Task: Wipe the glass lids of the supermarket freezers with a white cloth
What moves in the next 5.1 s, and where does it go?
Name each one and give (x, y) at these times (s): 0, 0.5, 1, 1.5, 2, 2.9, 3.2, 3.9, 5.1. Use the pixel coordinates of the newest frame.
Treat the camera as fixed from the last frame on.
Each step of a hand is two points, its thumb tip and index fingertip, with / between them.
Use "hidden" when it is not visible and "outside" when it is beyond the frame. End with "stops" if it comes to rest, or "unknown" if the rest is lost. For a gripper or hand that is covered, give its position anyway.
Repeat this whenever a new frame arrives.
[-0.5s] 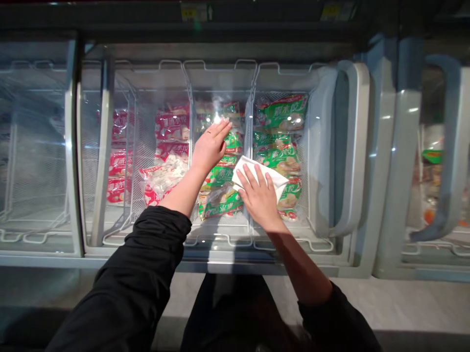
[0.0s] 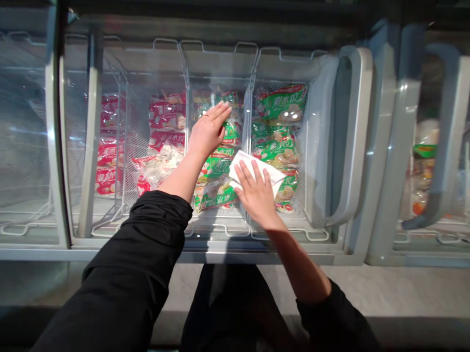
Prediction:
white cloth: (256, 175) (267, 179) (287, 185) (279, 176) (269, 181) (277, 224) (279, 213) (258, 249) (240, 248)
left hand: (220, 130)/(234, 109) (219, 131)/(232, 114) (222, 185)/(231, 163) (226, 192)/(231, 170) stops
right hand: (235, 186)/(234, 163) (245, 187)/(251, 163) (267, 189)/(275, 166) (260, 184)/(261, 162) (252, 190)/(247, 171) (256, 229)/(259, 209) (264, 218)/(255, 202) (250, 262)/(243, 247) (229, 262)/(224, 244)

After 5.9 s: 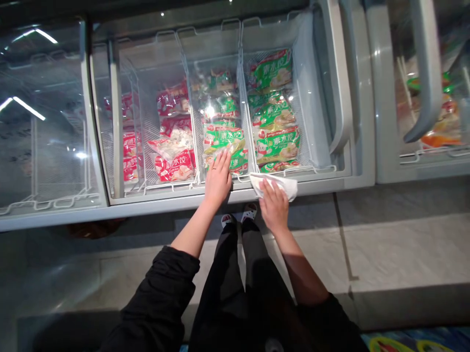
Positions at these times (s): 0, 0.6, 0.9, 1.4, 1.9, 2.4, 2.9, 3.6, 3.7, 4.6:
white cloth: (274, 187) (258, 184) (243, 175) (225, 162) (212, 139) (215, 122) (214, 114) (201, 111) (205, 118) (210, 90)
left hand: (227, 174)/(233, 154) (248, 189)/(252, 171) (255, 183)/(260, 167) (238, 170)/(242, 155) (224, 146)/(226, 129) (228, 128)/(232, 112) (227, 120)/(231, 104) (215, 113)/(214, 94) (218, 123)/(217, 102) (221, 94)/(224, 79)
right hand: (262, 198)/(258, 183) (279, 178)/(282, 159) (273, 160)/(268, 142) (250, 156)/(247, 137) (240, 142)/(236, 124) (242, 142)/(240, 123) (241, 142)/(239, 124) (241, 142)/(238, 121) (241, 142)/(237, 121) (241, 88)/(243, 71)

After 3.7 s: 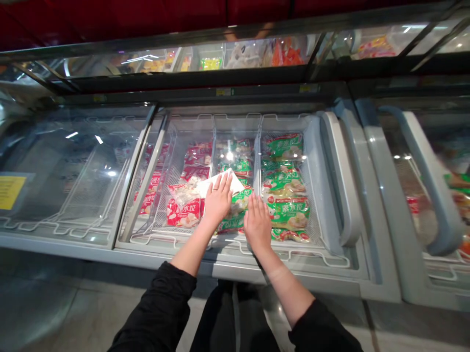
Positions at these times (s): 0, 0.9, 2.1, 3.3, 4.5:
white cloth: (220, 185) (229, 163) (228, 151) (224, 156) (210, 151)
left hand: (230, 191)/(233, 174) (238, 168)/(242, 157) (238, 157)/(241, 145) (231, 160)/(235, 148) (217, 156)/(223, 146)
right hand: (249, 212)/(248, 193) (255, 166)/(258, 152) (254, 166)/(254, 153) (246, 166)/(245, 150) (230, 157)/(231, 145)

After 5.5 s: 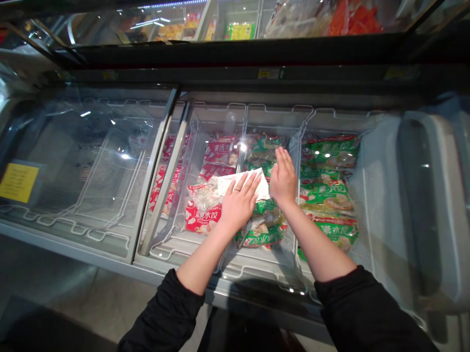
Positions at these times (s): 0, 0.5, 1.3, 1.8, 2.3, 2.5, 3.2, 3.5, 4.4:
white cloth: (243, 186) (239, 202) (247, 202) (246, 212) (241, 218) (247, 202) (218, 232) (237, 230) (206, 253)
left hand: (257, 195)/(261, 176) (249, 211)/(252, 191) (260, 214)/(266, 196) (260, 226)/(265, 205) (253, 229)/(259, 209) (258, 215)/(265, 196) (231, 242)/(234, 222) (249, 245)/(256, 225) (217, 265)/(217, 241)
right hand: (277, 165)/(275, 147) (276, 220)/(278, 199) (276, 219)/(274, 197) (276, 220)/(274, 197) (275, 219)/(274, 197) (276, 219)/(273, 197) (288, 254)/(295, 233) (269, 251)/(278, 237) (257, 264)/(259, 247)

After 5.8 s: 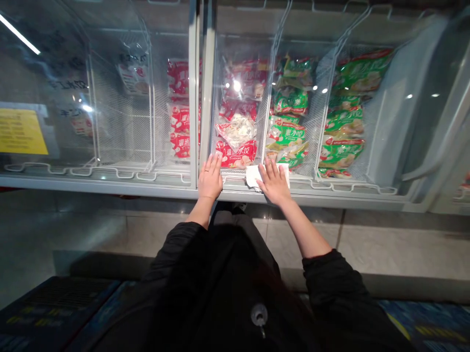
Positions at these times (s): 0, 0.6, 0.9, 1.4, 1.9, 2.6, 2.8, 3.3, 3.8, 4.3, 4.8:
white cloth: (267, 177) (263, 177) (265, 162) (250, 153) (246, 159) (250, 136) (267, 141) (261, 129) (252, 121) (250, 123) (255, 113)
left hand: (217, 174)/(222, 156) (217, 175)/(221, 155) (217, 174)/(222, 155) (216, 175)/(222, 155) (216, 174)/(222, 156) (215, 175)/(221, 154) (215, 175)/(221, 154) (216, 174)/(222, 153) (220, 143)/(225, 120) (224, 110)/(227, 90) (224, 111)/(227, 88)
right hand: (257, 178)/(259, 162) (253, 179)/(251, 164) (254, 166)/(252, 151) (238, 157)/(235, 143) (234, 162)/(228, 148) (239, 140)/(235, 125) (254, 143)/(255, 127) (249, 130)/(250, 112) (240, 124)/(238, 106) (239, 125)/(236, 108) (243, 115)/(243, 96)

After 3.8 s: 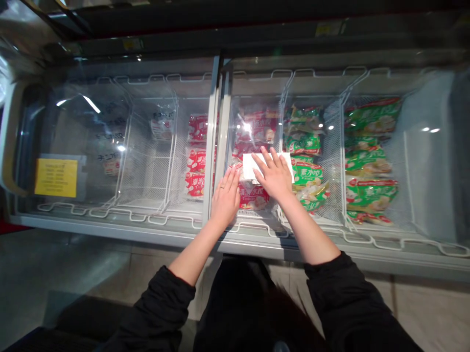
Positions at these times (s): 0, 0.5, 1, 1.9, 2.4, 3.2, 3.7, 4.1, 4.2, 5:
white cloth: (267, 167) (266, 169) (270, 160) (282, 134) (275, 126) (277, 131) (284, 121) (284, 114) (287, 118) (244, 124)
left hand: (235, 189)/(240, 168) (239, 157)/(242, 140) (239, 158)/(242, 139) (237, 158)/(241, 140) (237, 159)/(241, 138) (237, 160)/(241, 138) (237, 160)/(240, 138) (237, 159)/(241, 141) stops
right hand: (255, 170)/(252, 154) (254, 171)/(251, 155) (258, 161)/(257, 144) (269, 136)/(270, 121) (262, 128)/(261, 113) (267, 130)/(269, 115) (271, 121)/(275, 107) (272, 113)/(273, 102) (275, 116)/(279, 103) (233, 127)/(229, 113)

